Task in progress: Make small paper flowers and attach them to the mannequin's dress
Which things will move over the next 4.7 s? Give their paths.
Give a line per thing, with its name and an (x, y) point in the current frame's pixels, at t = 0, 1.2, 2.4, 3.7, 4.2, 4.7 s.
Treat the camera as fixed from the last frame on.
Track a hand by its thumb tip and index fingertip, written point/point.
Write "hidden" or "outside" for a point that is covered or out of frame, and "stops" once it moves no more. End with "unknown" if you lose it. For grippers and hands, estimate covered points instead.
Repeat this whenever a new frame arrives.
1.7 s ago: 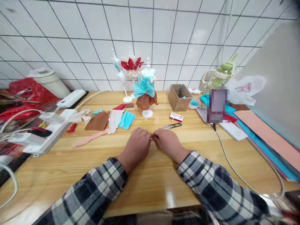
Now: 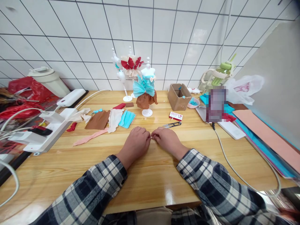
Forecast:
small cream paper flower: (151, 137) (147, 137) (155, 143) (154, 133) stops
black thread snips: (173, 125) (173, 125) (163, 126) (148, 129) stops
left hand: (150, 137)/(149, 139) (144, 136)/(146, 138) (151, 141)/(153, 143) (154, 135)/(154, 138) stops
right hand: (154, 137)/(153, 138) (173, 122)/(171, 120) (172, 129)/(170, 131) (153, 139)/(153, 130) (151, 138)/(152, 135) (151, 135)/(154, 135)

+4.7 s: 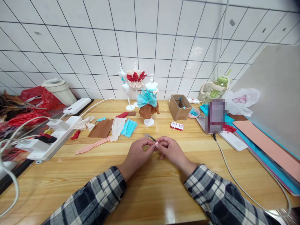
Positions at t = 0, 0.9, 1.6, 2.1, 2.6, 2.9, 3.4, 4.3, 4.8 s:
small cream paper flower: (157, 144) (157, 146) (155, 143) (154, 143) (156, 144) (155, 145) (156, 146) (154, 141) (158, 155)
left hand: (155, 146)/(156, 150) (156, 148)/(156, 150) (155, 145)/(154, 148) (155, 145)/(155, 149) (155, 147)/(155, 148) (153, 147)/(153, 147) (155, 148)/(155, 149) (151, 143)/(152, 144) (152, 155)/(155, 157)
right hand: (154, 146)/(156, 145) (158, 147)/(155, 145) (159, 142)/(159, 142) (158, 145)/(156, 144) (158, 146)/(161, 144) (157, 148)/(161, 146) (157, 148)/(163, 145) (157, 148)/(156, 148) (158, 154)/(159, 154)

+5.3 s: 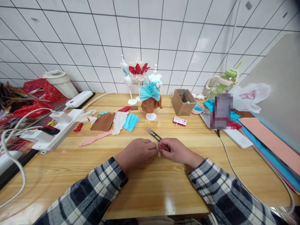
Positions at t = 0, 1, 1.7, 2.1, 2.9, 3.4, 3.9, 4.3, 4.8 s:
small cream paper flower: (159, 154) (158, 144) (158, 145) (160, 147) (162, 156) (160, 148) (156, 140) (153, 134) (156, 136)
left hand: (153, 153)/(155, 155) (154, 147)/(152, 148) (157, 148)/(154, 150) (156, 149)/(155, 149) (159, 155)/(161, 155) (158, 148)/(157, 149) (155, 141)/(156, 142) (152, 134)/(152, 136) (155, 137)/(155, 138)
right hand: (162, 152)/(161, 153) (157, 143)/(159, 147) (158, 145)/(160, 146) (159, 143)/(158, 143) (160, 148)/(160, 149) (162, 145)/(160, 145) (158, 144)/(156, 143) (158, 139)/(156, 141) (157, 140)/(157, 143)

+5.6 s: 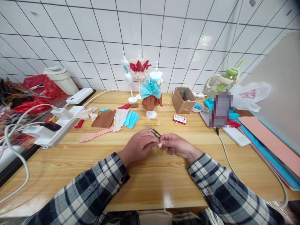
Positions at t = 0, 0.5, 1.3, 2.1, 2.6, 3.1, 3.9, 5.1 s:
small cream paper flower: (160, 145) (160, 149) (156, 137) (157, 139) (156, 142) (155, 144) (157, 140) (157, 134)
left hand: (157, 144)/(159, 145) (157, 148)/(159, 149) (156, 137)/(155, 140) (157, 139)/(156, 142) (158, 142)/(156, 144) (157, 142)/(156, 144) (157, 140)/(157, 143) (160, 140)/(159, 138)
right hand: (160, 143)/(161, 145) (161, 144)/(159, 146) (158, 140)/(157, 140) (158, 140)/(155, 137) (157, 141)/(157, 140) (157, 142)/(154, 139) (160, 139)/(156, 138) (160, 135)/(158, 134)

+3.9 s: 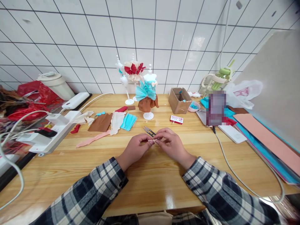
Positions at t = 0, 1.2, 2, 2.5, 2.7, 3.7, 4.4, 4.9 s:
small cream paper flower: (154, 141) (154, 135) (154, 140) (152, 139) (153, 139) (153, 142) (154, 137) (155, 138)

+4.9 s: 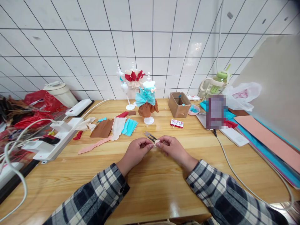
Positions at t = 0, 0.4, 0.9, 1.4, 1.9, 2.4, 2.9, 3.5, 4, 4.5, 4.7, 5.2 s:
black thread snips: (151, 137) (151, 137) (151, 137) (151, 137) (151, 137) (151, 137) (151, 137) (157, 138) (165, 133) (166, 135) stops
long pink crepe paper strip: (95, 146) (95, 146) (95, 146) (95, 146) (95, 146) (95, 146) (95, 146) (95, 146) (95, 146) (98, 143) (101, 135) (97, 128)
brown crepe paper sheet: (102, 129) (102, 129) (102, 129) (102, 129) (102, 129) (102, 129) (102, 129) (102, 129) (102, 129) (102, 129) (101, 125) (105, 123)
left hand: (154, 145)/(153, 147) (155, 145)/(154, 146) (154, 145)/(153, 148) (154, 146)/(152, 149) (155, 146)/(155, 149) (151, 143)/(156, 139) (137, 131)/(138, 132) (108, 123)/(109, 122) (93, 123)/(92, 124) (97, 145)/(91, 141) (97, 134)/(92, 128) (112, 130)/(112, 131)
right hand: (156, 144)/(157, 145) (156, 143)/(156, 144) (156, 145)/(155, 144) (156, 147)/(153, 145) (156, 146)/(157, 147) (162, 138)/(160, 139) (186, 115)/(180, 110) (165, 140)/(158, 139) (166, 136)/(164, 137) stops

